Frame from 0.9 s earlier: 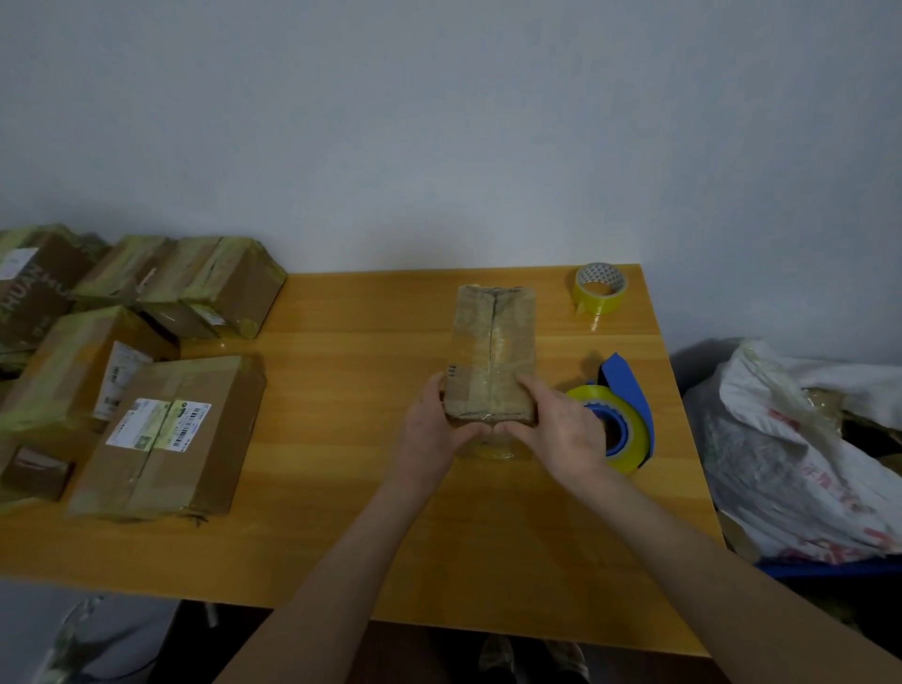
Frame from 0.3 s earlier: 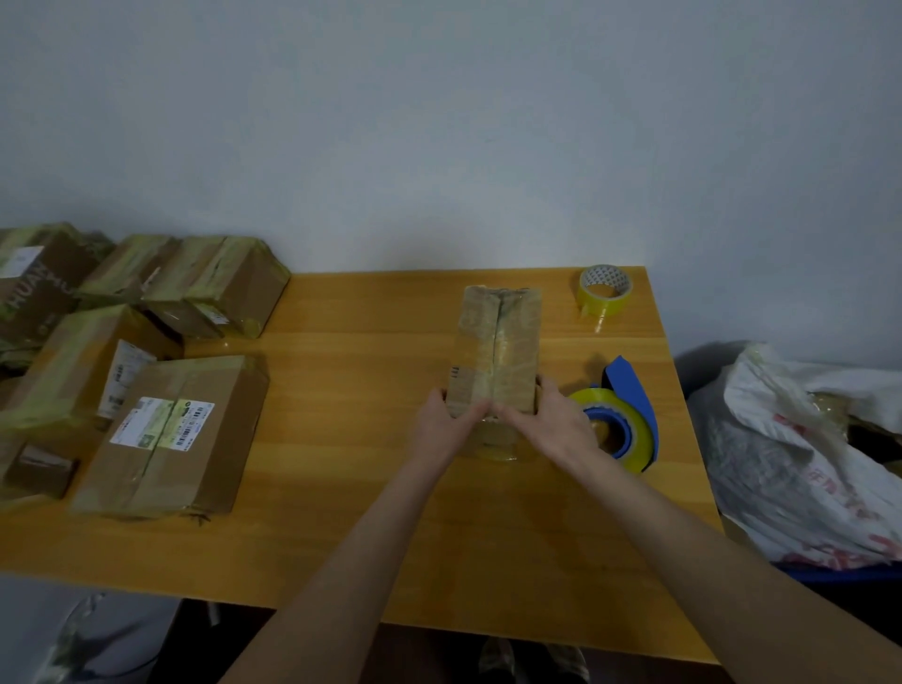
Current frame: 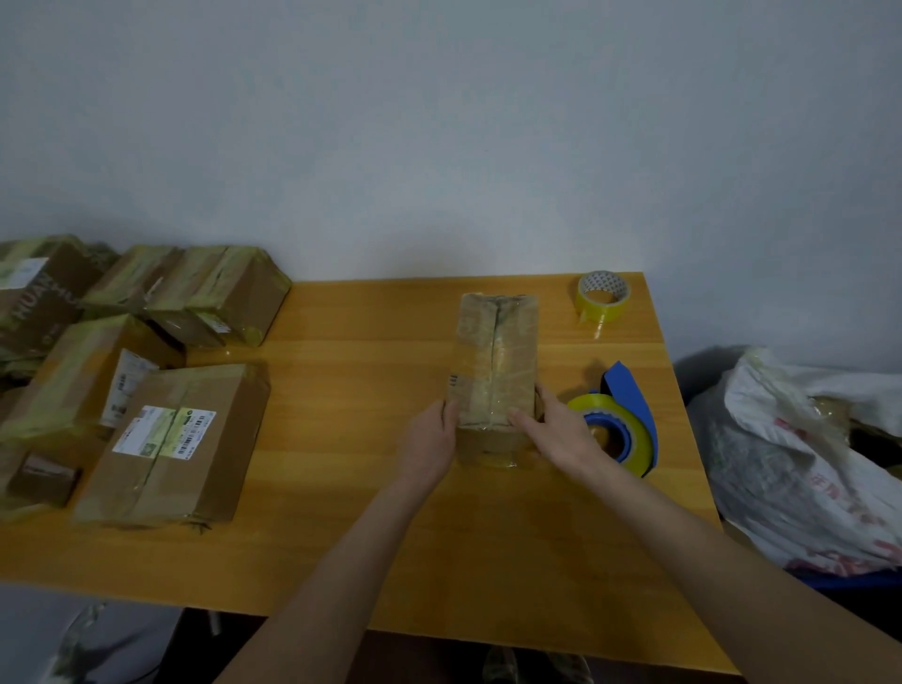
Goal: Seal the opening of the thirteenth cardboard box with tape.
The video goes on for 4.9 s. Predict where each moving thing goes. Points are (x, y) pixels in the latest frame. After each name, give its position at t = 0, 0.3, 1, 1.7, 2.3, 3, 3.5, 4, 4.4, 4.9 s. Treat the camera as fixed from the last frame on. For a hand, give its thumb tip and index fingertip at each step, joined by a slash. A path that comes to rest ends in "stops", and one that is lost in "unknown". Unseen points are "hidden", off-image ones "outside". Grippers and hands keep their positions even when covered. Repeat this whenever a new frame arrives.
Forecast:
small taped cardboard box: (495, 374) (469, 391) (468, 392) (483, 382) stops
blue tape dispenser with yellowish tape roll: (616, 426) (616, 426) (616, 426) (604, 424) (616, 431) (598, 406) (587, 409) (606, 434) (613, 444) (595, 454)
left hand: (453, 399)/(459, 417) (425, 376)/(403, 347) (455, 400)/(435, 374) (457, 388)/(435, 368) (458, 392)/(429, 372) (510, 360)/(518, 385) (492, 393)/(500, 399) (409, 406)/(410, 418) (417, 420)/(418, 432) (406, 424)/(387, 390)
right hand: (508, 404)/(531, 373) (473, 426)/(475, 424) (498, 374)/(511, 386) (612, 439)/(637, 442) (599, 432)/(616, 408) (617, 439)/(587, 370) (603, 441)/(572, 369) (629, 465)/(589, 399) (641, 477)/(601, 411) (612, 497)/(583, 421)

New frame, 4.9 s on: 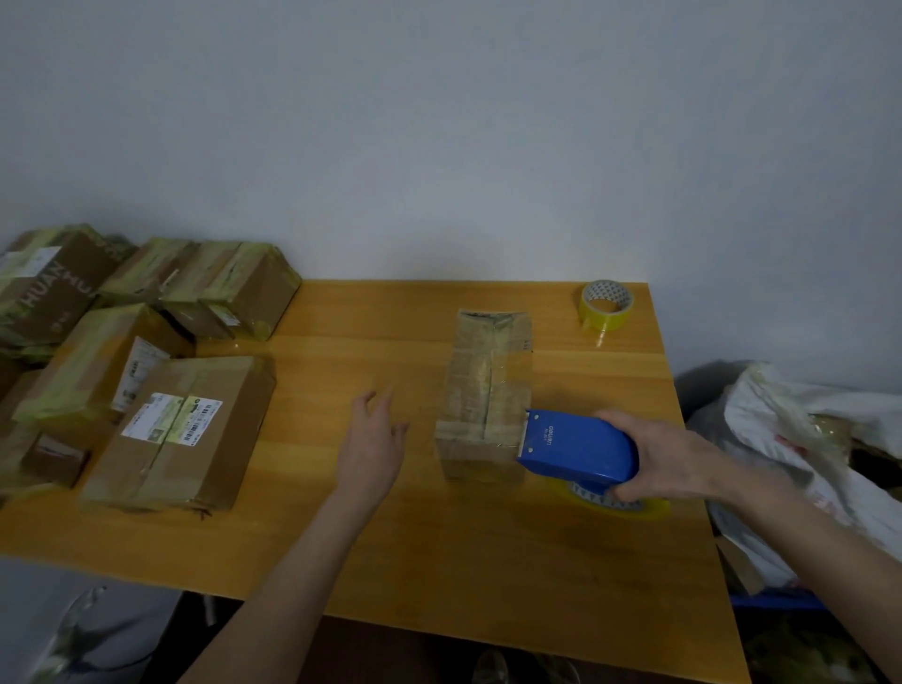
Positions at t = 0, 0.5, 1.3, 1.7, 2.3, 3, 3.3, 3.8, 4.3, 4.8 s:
blue tape dispenser with yellowish tape roll: (589, 457) (613, 458) (635, 484) (598, 419) (597, 409) stops
left hand: (406, 420)/(389, 386) (493, 466)/(510, 417) (487, 503)/(506, 435) (484, 408)/(476, 379) (444, 422)/(428, 399) (451, 426)/(442, 411) (455, 441)/(446, 411) (486, 438)/(448, 420) (480, 414)/(455, 394) (465, 406)/(458, 396)
right hand: (604, 500)/(579, 424) (623, 501)/(600, 428) (609, 486)/(621, 456) (589, 395)/(606, 409) (528, 416)/(549, 394) (521, 416)/(539, 406) (524, 443)/(544, 401) (492, 436)/(539, 396) (499, 410)/(541, 387) (512, 405)/(527, 417)

